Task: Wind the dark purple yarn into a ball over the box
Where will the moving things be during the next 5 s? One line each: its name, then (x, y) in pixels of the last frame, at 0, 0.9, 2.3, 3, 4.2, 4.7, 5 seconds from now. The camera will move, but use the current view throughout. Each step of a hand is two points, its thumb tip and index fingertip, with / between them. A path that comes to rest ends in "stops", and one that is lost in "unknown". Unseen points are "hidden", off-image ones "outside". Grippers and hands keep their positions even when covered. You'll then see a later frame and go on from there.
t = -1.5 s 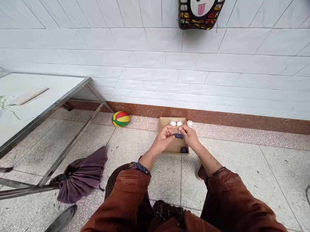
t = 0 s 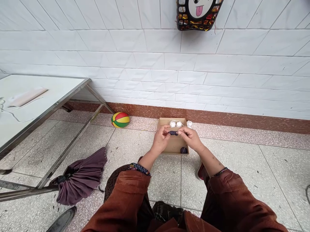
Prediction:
small dark purple yarn bundle: (173, 133) (173, 133) (171, 130) (177, 136) (171, 130) (178, 138) (175, 132)
left hand: (169, 135)/(170, 127) (170, 135)/(171, 130) (169, 132)/(168, 126) (174, 137)/(174, 128) (169, 131)/(167, 125) (173, 139)/(176, 131) (172, 133)/(170, 126)
right hand: (178, 132)/(177, 134) (177, 131)/(176, 134) (172, 136)/(170, 138) (176, 131)/(175, 134) (171, 138)/(169, 140) (179, 127)/(178, 129) (175, 132)/(173, 135)

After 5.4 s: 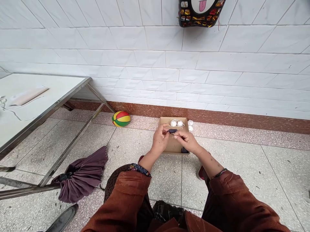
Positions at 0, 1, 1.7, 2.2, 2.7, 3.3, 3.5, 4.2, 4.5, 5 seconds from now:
small dark purple yarn bundle: (172, 131) (171, 130) (173, 130) (175, 133) (170, 129) (178, 136) (173, 131) (177, 136) (174, 131) (172, 130)
left hand: (168, 134)/(169, 126) (167, 133)/(168, 126) (170, 131)/(168, 125) (170, 135)/(172, 127) (168, 130)/(165, 123) (175, 137)/(175, 128) (171, 133)/(169, 125) (174, 137)/(175, 130) (172, 132)/(173, 129) (172, 133)/(171, 129)
right hand: (174, 136)/(174, 139) (174, 137)/(174, 138) (173, 136)/(172, 138) (180, 129)/(180, 131) (171, 140)/(170, 143) (178, 130)/(177, 133) (172, 136)/(171, 138) (180, 127)/(180, 130) (174, 135)/(171, 137) (173, 138)/(172, 139)

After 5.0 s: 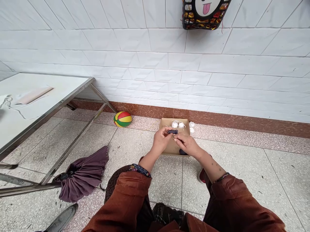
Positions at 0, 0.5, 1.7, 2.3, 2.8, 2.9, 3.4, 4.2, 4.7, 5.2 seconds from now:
small dark purple yarn bundle: (173, 131) (175, 131) (173, 131) (176, 132) (181, 140) (180, 137) (174, 134) stops
left hand: (174, 134)/(172, 130) (175, 134)/(172, 130) (174, 134)/(172, 130) (176, 135)/(173, 131) (182, 142)/(179, 138) (180, 140)/(177, 136) (176, 137)/(174, 134) (173, 135)/(171, 131) (175, 136)/(171, 130) (175, 137)/(173, 133)
right hand: (175, 139)/(173, 140) (175, 137)/(174, 139) (174, 143)/(174, 146) (174, 139)/(173, 142) (183, 129)/(183, 133) (180, 131)/(180, 135) (178, 138)/(177, 140) (177, 139)/(176, 141) (175, 136)/(175, 139) (179, 135)/(179, 137)

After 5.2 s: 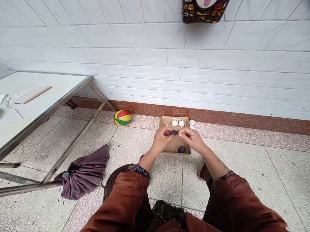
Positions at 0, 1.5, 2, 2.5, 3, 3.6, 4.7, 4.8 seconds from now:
small dark purple yarn bundle: (174, 133) (181, 138) (170, 131) (177, 134) (177, 136) (171, 131) (179, 140) (181, 142)
left hand: (175, 136)/(173, 132) (181, 141)/(178, 136) (171, 133)/(167, 127) (176, 137)/(172, 129) (176, 140)/(174, 131) (171, 134)/(168, 126) (178, 143)/(178, 131) (180, 144)/(180, 131)
right hand: (179, 134)/(179, 136) (183, 128)/(182, 131) (174, 140)/(174, 143) (178, 132)/(178, 135) (180, 134)/(178, 136) (173, 141)/(174, 144) (181, 130)/(180, 133) (182, 129)/(181, 131)

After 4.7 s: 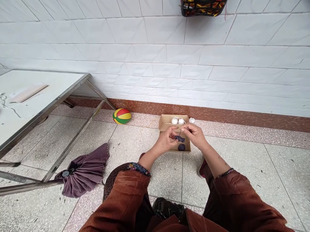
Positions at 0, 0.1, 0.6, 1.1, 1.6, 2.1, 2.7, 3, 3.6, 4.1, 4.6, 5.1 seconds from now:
small dark purple yarn bundle: (179, 139) (181, 140) (171, 129) (178, 134) (173, 131) (173, 132) (172, 129) (176, 135) (173, 129) (177, 132) (175, 132) (173, 121)
left hand: (178, 141)/(179, 129) (180, 142)/(180, 129) (171, 131)/(167, 124) (177, 136)/(175, 126) (174, 134)/(173, 128) (176, 134)/(173, 131) (173, 131)/(172, 128) (178, 138)/(174, 135) (175, 133)/(170, 130) (177, 137)/(174, 132) (179, 135)/(176, 132) (174, 125)/(171, 121)
right hand: (182, 129)/(181, 131) (182, 127)/(181, 130) (173, 137)/(174, 139) (179, 130)/(179, 133) (176, 134)/(176, 137) (177, 134)/(177, 136) (176, 135)/(174, 137) (179, 132)/(178, 134) (176, 136)/(175, 138) (179, 130)/(178, 133) (180, 131)/(179, 133) (175, 133)/(175, 135)

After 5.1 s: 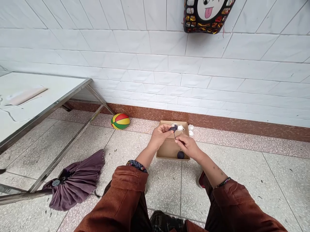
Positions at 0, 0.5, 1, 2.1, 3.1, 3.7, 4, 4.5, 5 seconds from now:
small dark purple yarn bundle: (173, 128) (182, 139) (175, 131) (180, 138) (182, 141) (178, 137) (180, 139) (175, 132) (179, 138)
left hand: (175, 132)/(172, 128) (183, 143)/(181, 138) (176, 135)/(174, 131) (182, 142)/(180, 137) (182, 145)/(179, 139) (179, 140)/(177, 135) (180, 141)/(178, 136) (176, 134)/(172, 130) (178, 139)/(177, 136)
right hand: (176, 141)/(175, 143) (184, 132)/(183, 135) (179, 140)/(177, 142) (183, 136)/(181, 138) (183, 134)/(183, 137) (183, 136)/(182, 137) (182, 135)/(181, 138) (178, 141)/(176, 142) (183, 135)/(180, 137)

